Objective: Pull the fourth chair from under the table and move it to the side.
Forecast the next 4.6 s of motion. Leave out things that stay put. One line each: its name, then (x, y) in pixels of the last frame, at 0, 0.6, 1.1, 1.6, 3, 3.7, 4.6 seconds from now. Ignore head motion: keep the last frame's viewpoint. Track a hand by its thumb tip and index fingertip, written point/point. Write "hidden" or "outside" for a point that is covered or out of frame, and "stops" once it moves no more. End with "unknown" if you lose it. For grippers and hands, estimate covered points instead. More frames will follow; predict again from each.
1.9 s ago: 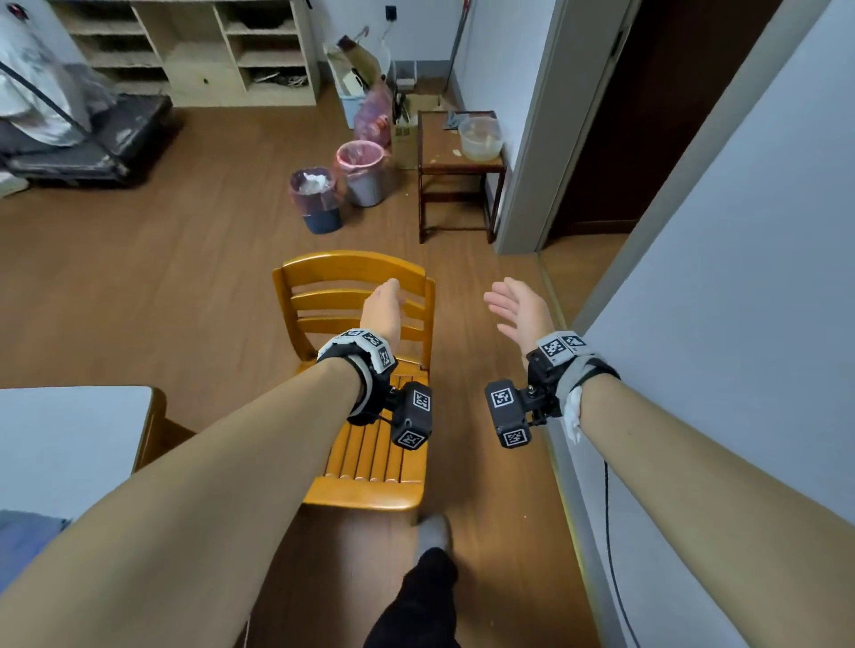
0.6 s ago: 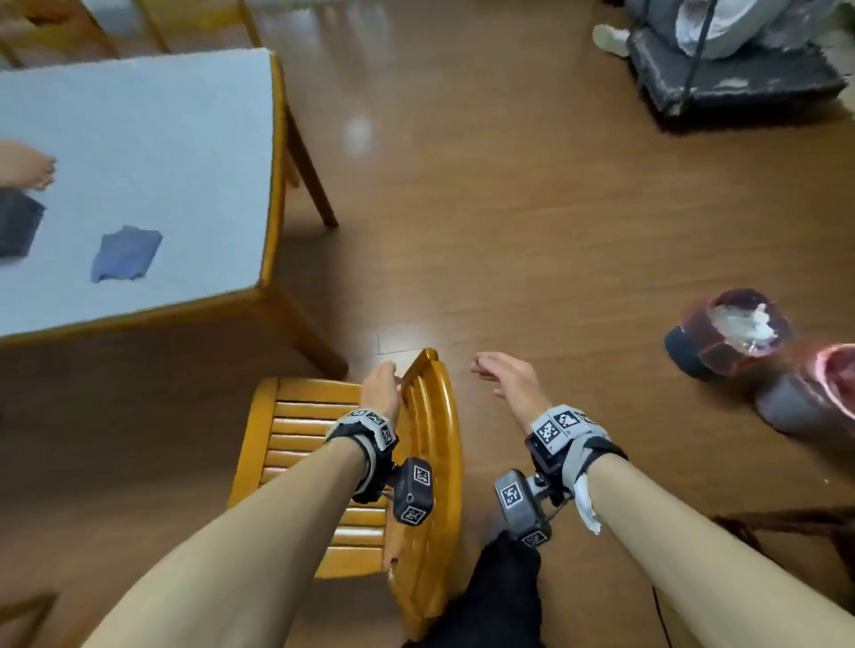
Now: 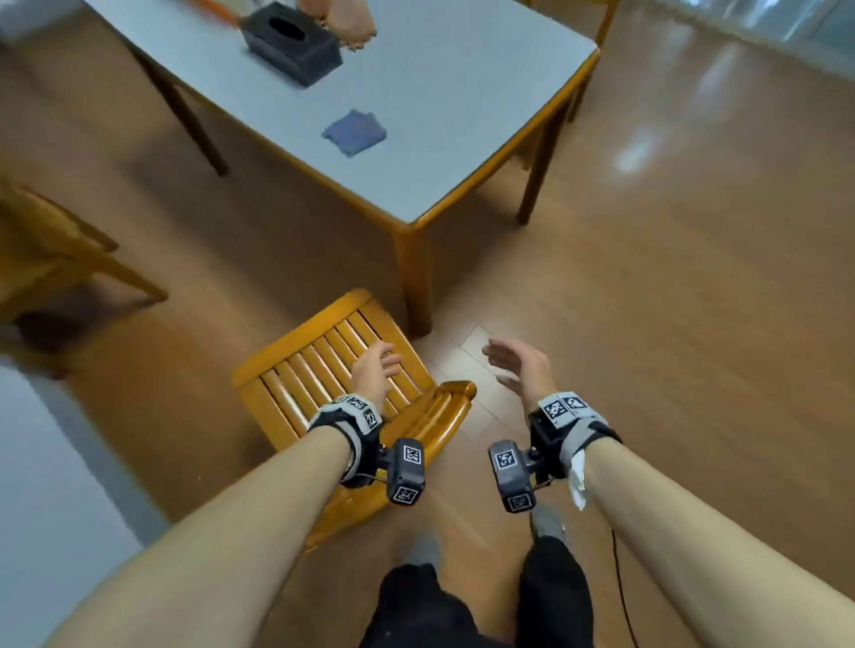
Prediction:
wooden slatted chair: (341, 394) (341, 394) (353, 404) (340, 387) (125, 313) (37, 317) (39, 304)
left hand: (382, 343)/(398, 348) (351, 510)/(330, 491) (372, 510)/(349, 500) (361, 472)/(346, 480) (121, 253)/(120, 283) (28, 222)/(28, 235) outside/(17, 216)
right hand: (500, 342)/(485, 346) (448, 433)/(429, 428) (424, 453)/(413, 441) (405, 413)/(394, 407) (128, 217)/(110, 215) outside outside

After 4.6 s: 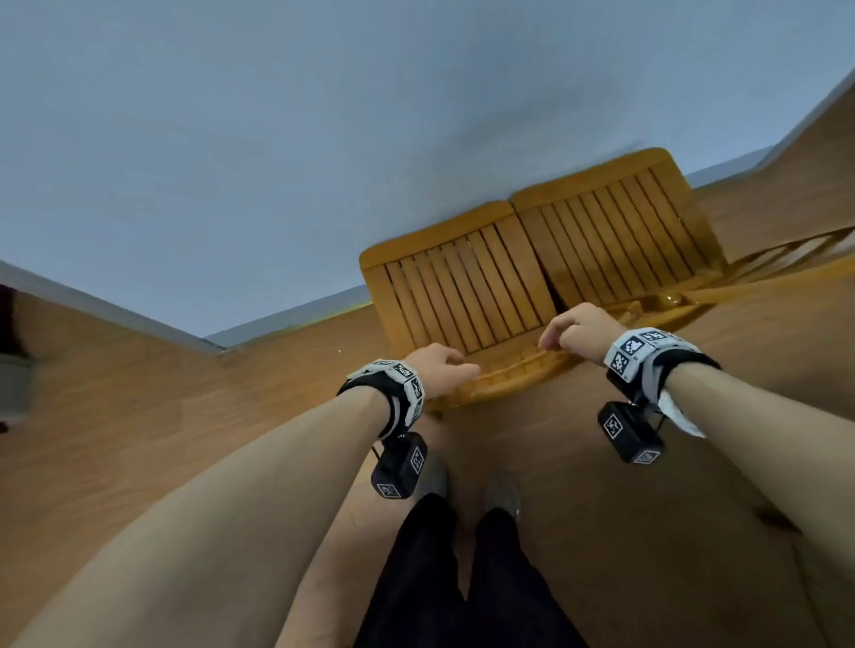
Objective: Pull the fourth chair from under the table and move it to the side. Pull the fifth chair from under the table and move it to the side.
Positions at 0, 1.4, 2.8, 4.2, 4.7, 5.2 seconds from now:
left hand: (481, 367)/(465, 363) outside unknown
right hand: (566, 344)/(540, 352) outside unknown

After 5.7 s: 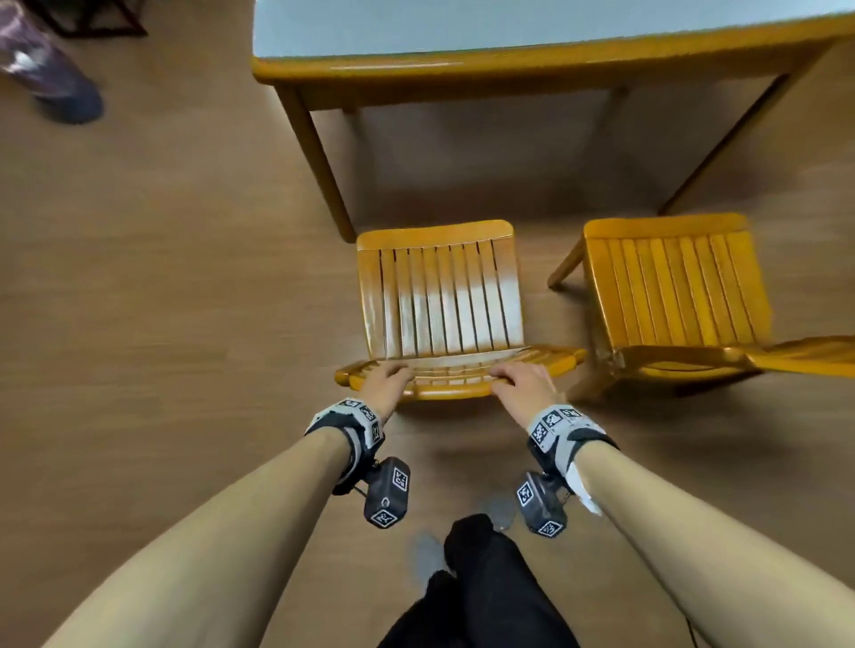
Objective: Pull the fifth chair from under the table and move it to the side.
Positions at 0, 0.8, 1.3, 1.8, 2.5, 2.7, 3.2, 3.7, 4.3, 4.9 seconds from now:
wooden slatted chair: (444, 314) (445, 314) (411, 311) (316, 295) (231, 219) (224, 201) (198, 162) (179, 130) (177, 116) (176, 126)
left hand: (410, 373)/(410, 372) (441, 408)/(416, 380) (440, 389)/(408, 379) (321, 334)/(295, 333) (139, 197)/(121, 214) (123, 166)/(114, 180) (63, 81)/(35, 93) (26, 19)/(15, 27) outside (27, 44)/(27, 56)
right hand: (490, 383)/(486, 374) (496, 406)/(482, 373) (508, 368)/(474, 344) (369, 290)/(357, 286) (186, 175)/(217, 165) (169, 146)/(200, 138) (118, 75)/(134, 70) (76, 22)/(97, 16) outside (69, 43)/(82, 42)

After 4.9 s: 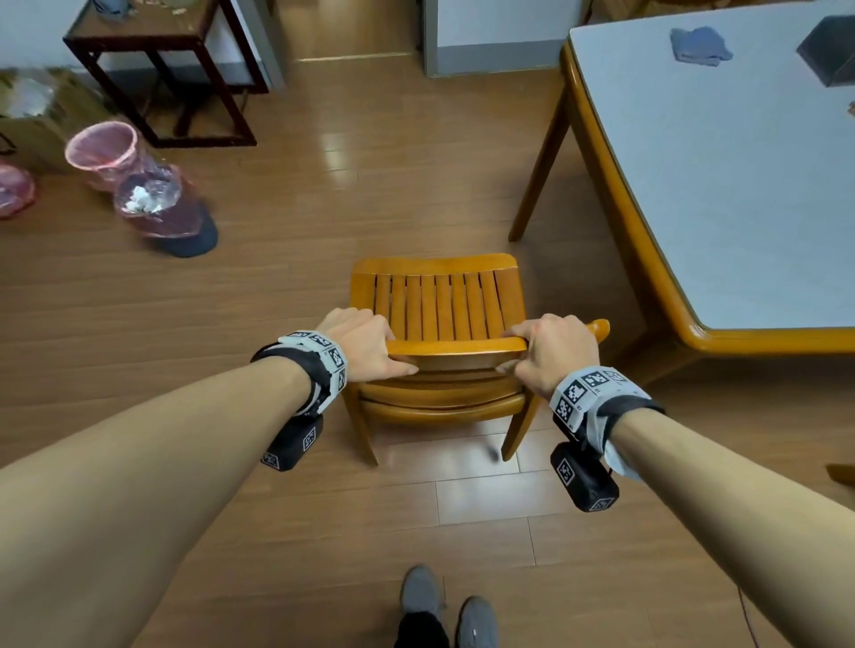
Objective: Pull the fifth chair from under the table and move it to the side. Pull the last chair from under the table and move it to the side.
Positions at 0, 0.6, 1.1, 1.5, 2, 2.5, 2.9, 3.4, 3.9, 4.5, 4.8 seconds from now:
wooden slatted chair: (438, 341) (422, 241) (421, 143) (433, 75) (470, 6) outside outside outside outside outside outside
left hand: (420, 362)/(383, 356) (391, 230)/(373, 235) (377, 94)/(370, 97) (381, 14)/(382, 18) outside outside outside outside outside outside outside
right hand: (496, 362)/(508, 353) (451, 238)/(470, 235) (431, 104)/(450, 104) (433, 25)/(449, 26) outside outside outside outside outside outside outside

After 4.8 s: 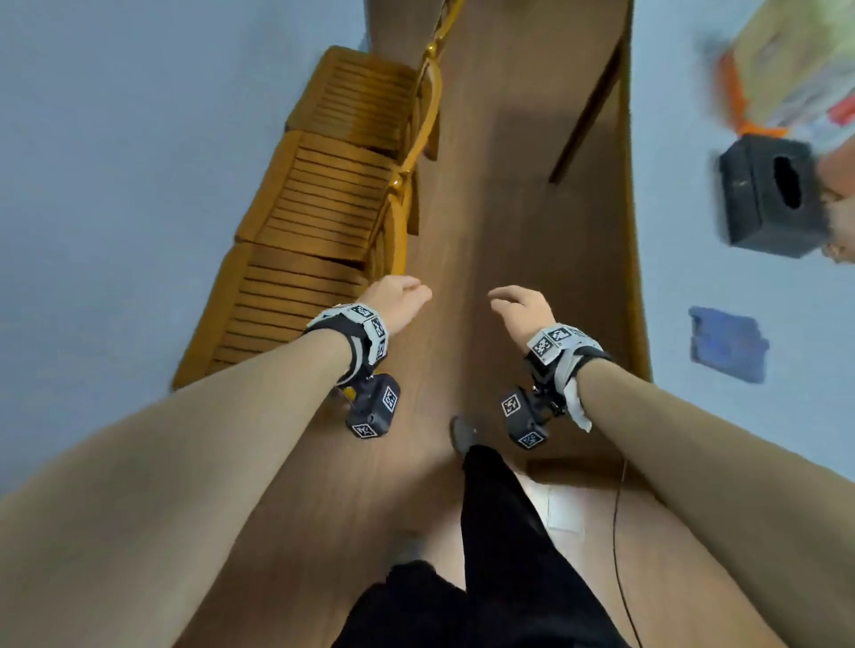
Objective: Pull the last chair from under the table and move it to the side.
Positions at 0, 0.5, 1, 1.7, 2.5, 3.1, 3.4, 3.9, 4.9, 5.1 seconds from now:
left hand: (433, 290)/(427, 291) (754, 415)/(736, 416) outside outside outside outside outside outside outside outside
right hand: (493, 304)/(483, 299) outside outside outside outside outside outside outside outside outside

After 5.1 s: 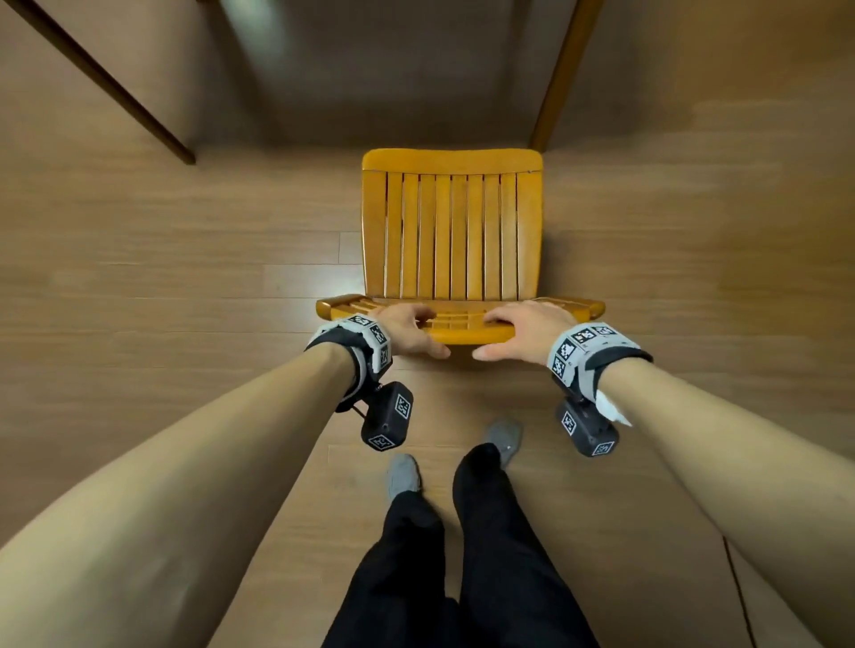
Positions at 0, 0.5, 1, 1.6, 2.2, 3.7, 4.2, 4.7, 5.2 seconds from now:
wooden slatted chair: (452, 251) (451, 252) (445, 245) (437, 235) (476, 188) (739, 108) (788, 57) outside outside
left hand: (454, 352)/(433, 318) (442, 346)/(424, 331) (380, 301)/(391, 300) (296, 183)/(306, 193) (360, 52)/(366, 66) (800, 2)/(798, 13) outside outside outside
right hand: (476, 348)/(486, 319) (470, 340)/(496, 330) (445, 310)/(490, 294) (324, 239)/(382, 263) (394, 141)/(398, 145) outside outside outside outside

